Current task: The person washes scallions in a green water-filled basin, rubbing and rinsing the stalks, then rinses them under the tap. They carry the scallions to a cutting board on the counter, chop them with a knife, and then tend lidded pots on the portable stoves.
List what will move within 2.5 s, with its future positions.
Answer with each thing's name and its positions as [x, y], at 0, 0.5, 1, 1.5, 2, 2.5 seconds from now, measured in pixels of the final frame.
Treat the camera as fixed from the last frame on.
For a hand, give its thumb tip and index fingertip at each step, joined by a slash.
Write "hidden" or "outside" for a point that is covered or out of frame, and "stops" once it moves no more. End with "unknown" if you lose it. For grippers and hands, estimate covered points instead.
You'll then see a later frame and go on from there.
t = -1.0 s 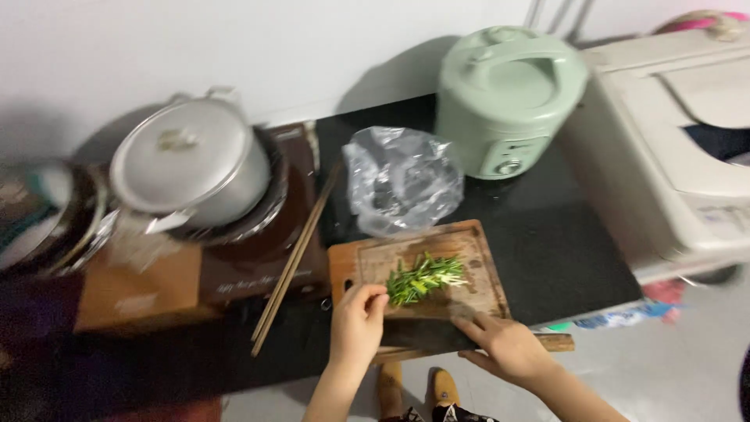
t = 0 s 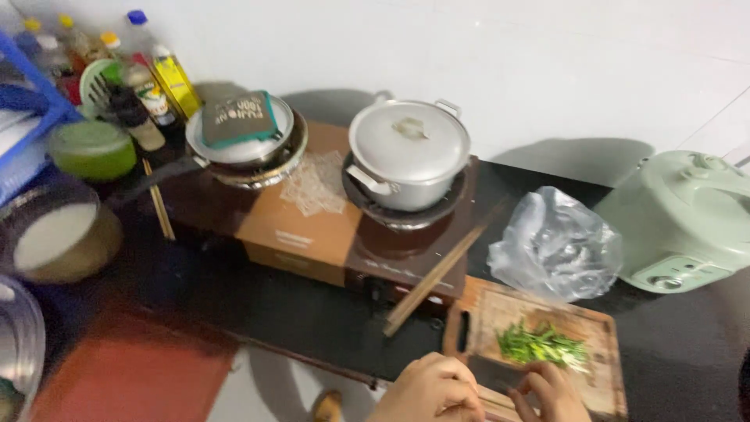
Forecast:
left hand: [470, 412]/[467, 410] [160, 160]/[166, 153] [159, 362]/[167, 360] [117, 399]/[132, 379] [50, 365]/[71, 352] [57, 355]/[76, 343]

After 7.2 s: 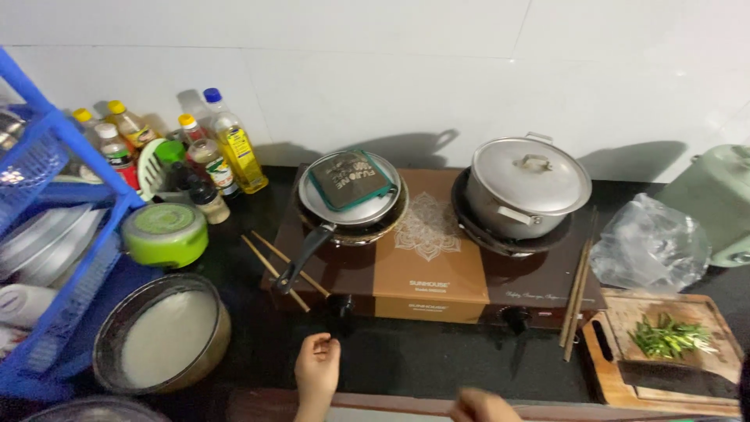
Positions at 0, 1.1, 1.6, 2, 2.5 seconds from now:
pair of light wooden chopsticks: [282, 268] [260, 270] [260, 271] [256, 261] [256, 261]
brown pot holder with teal trim: [350, 179] [350, 179] [350, 179] [350, 179] [369, 181]
left hand: [334, 338]/[324, 338] [288, 293]/[281, 292] [279, 300]/[273, 292] [258, 299]/[248, 288] [358, 174]/[353, 166]

